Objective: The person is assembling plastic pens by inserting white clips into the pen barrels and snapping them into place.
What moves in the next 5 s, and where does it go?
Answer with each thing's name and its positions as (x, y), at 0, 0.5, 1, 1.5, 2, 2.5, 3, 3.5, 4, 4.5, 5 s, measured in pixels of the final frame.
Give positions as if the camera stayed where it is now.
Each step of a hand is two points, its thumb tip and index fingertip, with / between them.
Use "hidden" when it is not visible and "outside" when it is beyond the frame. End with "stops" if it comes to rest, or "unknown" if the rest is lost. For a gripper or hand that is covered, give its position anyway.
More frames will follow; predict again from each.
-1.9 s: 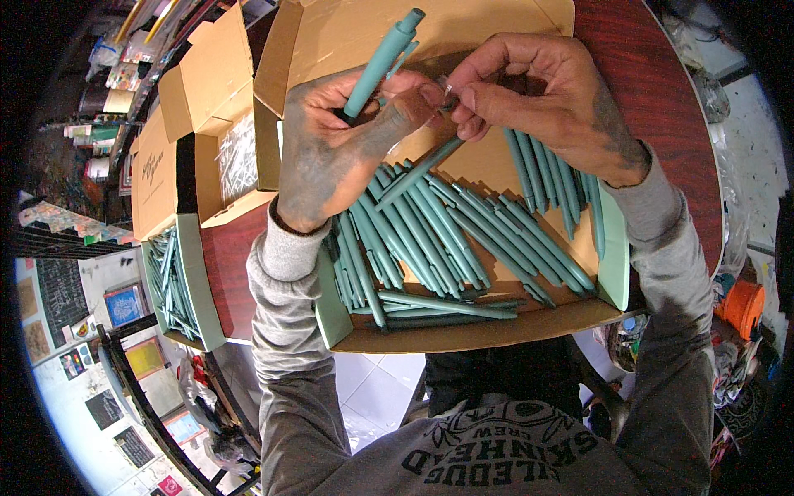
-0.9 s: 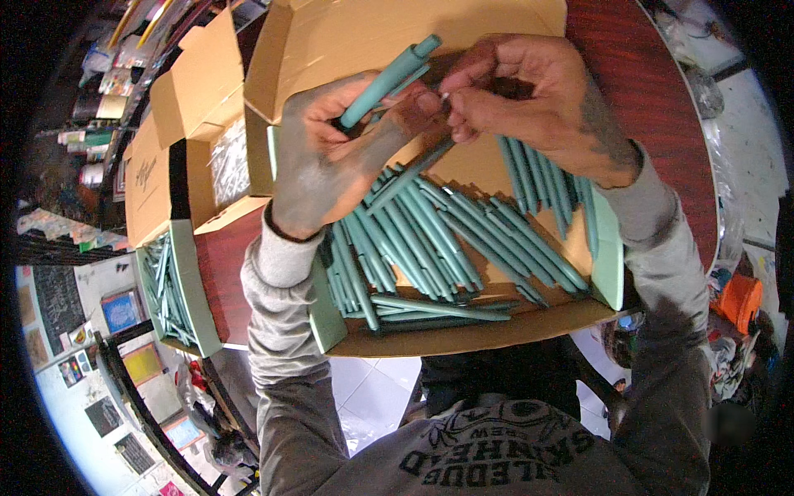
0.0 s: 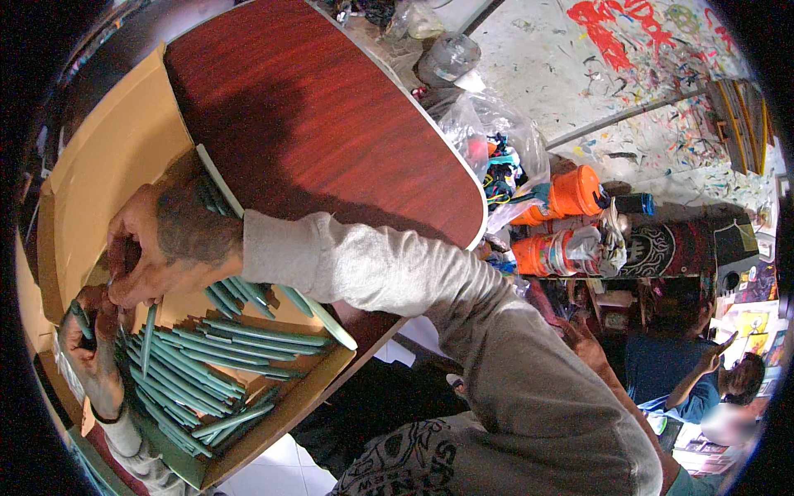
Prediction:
teal plastic pen: (82, 321) (93, 310) (88, 306) (90, 311) (107, 317) (111, 321) (121, 320) (130, 326) (129, 328) (112, 331) (108, 331)
clear sticker with white lettering: hidden hidden (116, 279) (120, 274) (125, 276) (129, 279) (130, 266) (130, 271) (130, 276) stops
left hand: (105, 307)/(108, 305) (116, 299)/(114, 285) (115, 282)/(109, 271) (120, 280)/(112, 270) (130, 289)/(118, 273) (129, 296)/(116, 271) (136, 297)/(123, 270) (141, 302)/(129, 276) (142, 300)/(126, 275) (137, 293)/(112, 256) (135, 293)/(111, 262)
right hand: (124, 301)/(137, 278) (134, 292)/(136, 263) (132, 267)/(126, 244) (133, 265)/(128, 246) (134, 268)/(130, 253) (133, 265)/(129, 249) (142, 273)/(133, 254) (155, 276)/(148, 257) (151, 268)/(148, 257) (144, 270)/(142, 261) (145, 272)/(141, 261)

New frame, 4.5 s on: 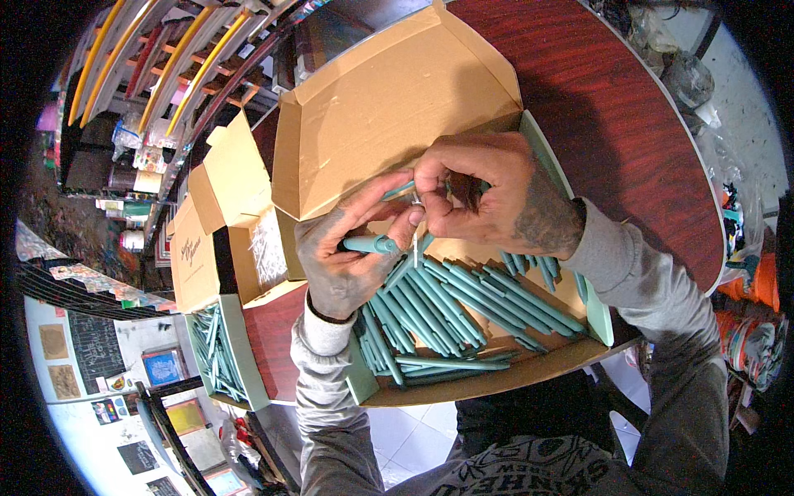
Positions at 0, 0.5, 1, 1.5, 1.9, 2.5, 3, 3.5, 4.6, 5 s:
teal plastic pen: (368, 244) (364, 243) (374, 249) (368, 249) (371, 243) (374, 240) (376, 224) (337, 218) (349, 166) (362, 181)
clear sticker with white lettering: (416, 208) (416, 207) (413, 204) (412, 208) (414, 204) (411, 201) (404, 185) (398, 194) (404, 188) (407, 213)
left hand: (416, 221)/(400, 179) (415, 220)/(398, 183) (413, 222)/(393, 188) (412, 223)/(393, 188) (412, 223)/(393, 192) (405, 237)/(391, 200) (396, 212)/(385, 192) (378, 196)/(368, 191) (363, 185)/(375, 161) (347, 177)/(351, 154)
right hand: (437, 204)/(442, 195) (438, 206)/(442, 195) (434, 203)/(434, 186) (434, 208)/(433, 195) (428, 205)/(431, 188) (426, 190)/(423, 167) (424, 203)/(419, 187) (427, 213)/(435, 200) (426, 193)/(422, 190) (430, 221)/(436, 218)

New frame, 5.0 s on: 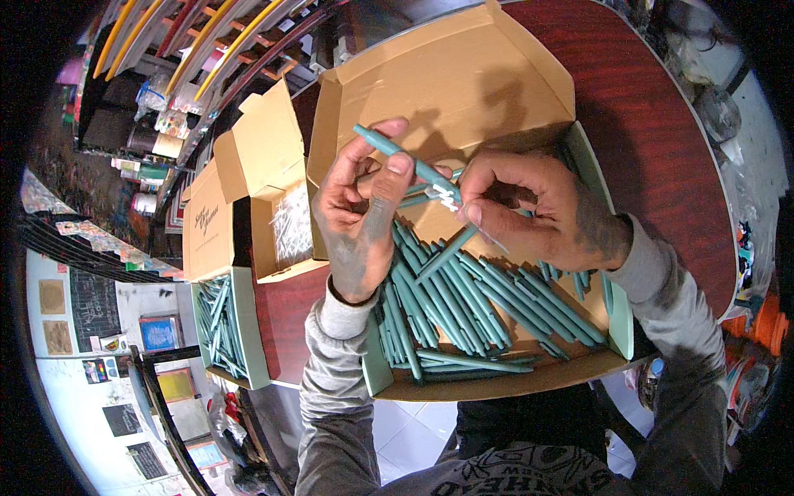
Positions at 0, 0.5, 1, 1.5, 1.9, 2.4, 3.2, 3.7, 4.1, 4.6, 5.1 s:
teal plastic pen: (416, 165) (417, 166) (448, 193) (467, 207) (465, 203) (467, 203) (470, 203) stops
left hand: (404, 158)/(406, 136) (362, 156)/(382, 129) (385, 159)/(405, 144) (408, 172)/(430, 163) (414, 179)/(432, 164) (419, 180)/(436, 170) (424, 183)/(436, 171) unknown
right hand: (478, 216)/(483, 213) (485, 206)/(488, 212) (485, 203)/(482, 203) (481, 211)/(479, 212) (484, 207)/(484, 207) (481, 210)/(489, 214) (485, 209)/(495, 211) (485, 207)/(495, 209) (485, 210)/(499, 209) stops

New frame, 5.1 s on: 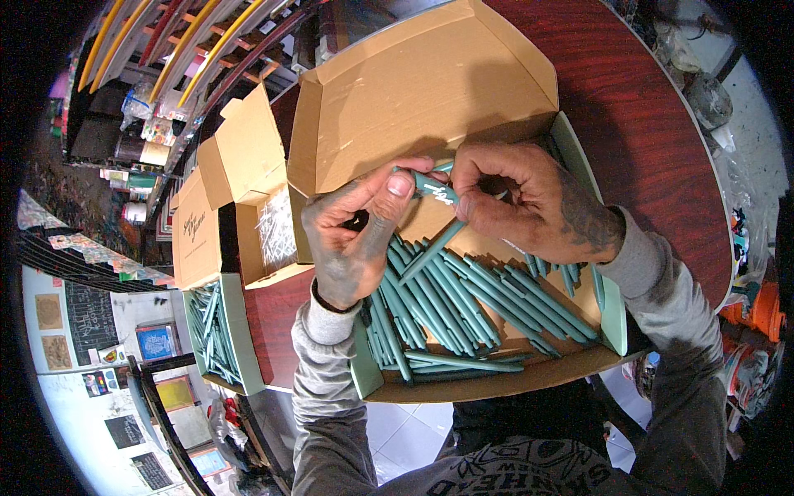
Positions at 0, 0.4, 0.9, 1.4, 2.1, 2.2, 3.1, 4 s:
teal plastic pen: (453, 197) (452, 198) (446, 198) (441, 195) (441, 191) (441, 192) (440, 184) (325, 242)
clear sticker with white lettering: (447, 197) (445, 196) (439, 195) (438, 195) (441, 193) (442, 194) (444, 184) (508, 165)
left hand: (403, 179)/(419, 165) (414, 191)/(421, 165) (412, 185)/(422, 168) (396, 175)/(405, 162) (400, 177)/(408, 156) (399, 178)/(406, 156) (400, 175)/(406, 153) (301, 212)/(346, 235)
right hand: (466, 209)/(484, 203) (464, 209)/(483, 204) (464, 208)/(475, 207) (469, 210)/(473, 207) (471, 202)/(478, 204) (471, 204)/(478, 205) (467, 210)/(483, 202) (537, 212)/(527, 199)

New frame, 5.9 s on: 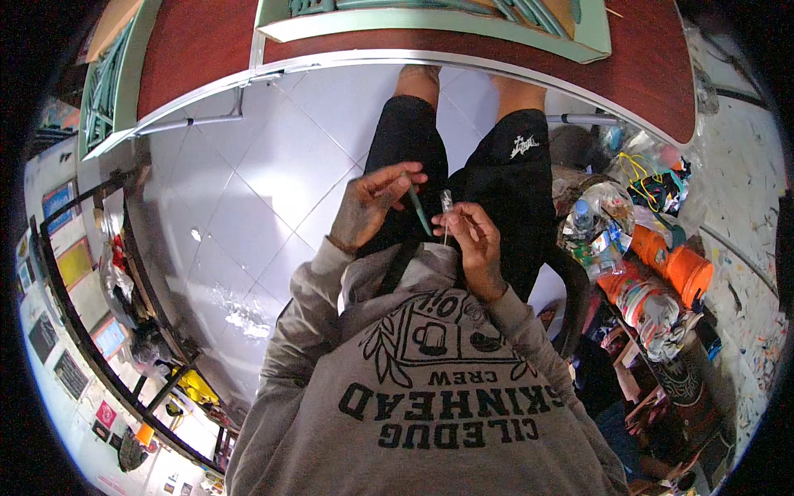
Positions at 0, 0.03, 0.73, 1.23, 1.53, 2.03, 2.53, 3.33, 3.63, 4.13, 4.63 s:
clear sticker with white lettering: (447, 208) (444, 206) (412, 196) stops
left hand: (409, 177)/(420, 170) (408, 175)/(419, 169) (402, 171)/(411, 168) (398, 176)/(407, 178) (390, 173)/(407, 180) (394, 168)/(408, 180) (401, 180)/(408, 184) stops
right hand: (454, 216)/(447, 211) (453, 214)/(446, 208) (423, 202)/(419, 204) (419, 205)/(420, 203) (417, 205)/(417, 204) (416, 203)/(416, 202) (416, 201)/(416, 202) (416, 204)/(419, 205) stops

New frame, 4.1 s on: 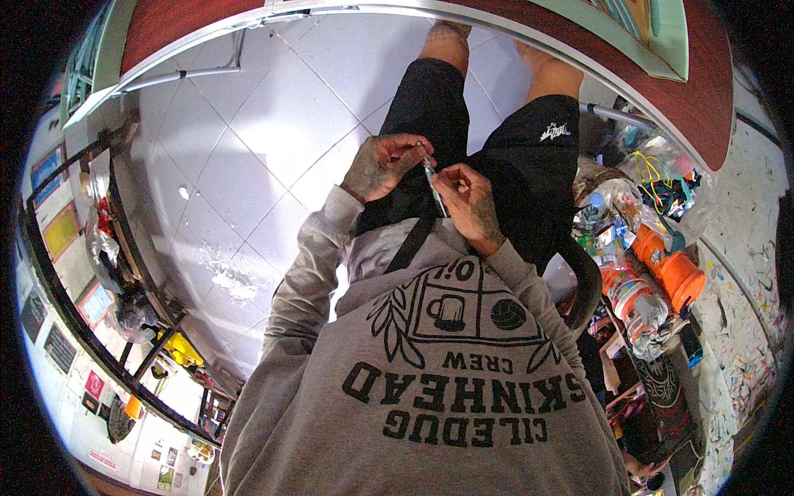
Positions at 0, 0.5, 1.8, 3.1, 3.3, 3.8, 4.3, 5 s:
clear sticker with white lettering: (431, 171) (429, 173) (425, 175) (419, 179) (419, 179) (424, 185) (428, 186) (431, 188)
left hand: (421, 152)/(428, 156) (420, 149)/(427, 153) (421, 154)/(417, 157) (419, 162)/(412, 159) (419, 162)/(414, 153) (423, 177)/(423, 164) (421, 174)/(421, 167) (424, 170)/(423, 163)
right hand: (434, 179)/(439, 181) (433, 179)/(438, 182) (427, 183)/(436, 184) (427, 192)/(436, 190) (426, 193)/(436, 191) (426, 195)/(438, 190) (429, 200)/(435, 201) (437, 206)/(448, 212)

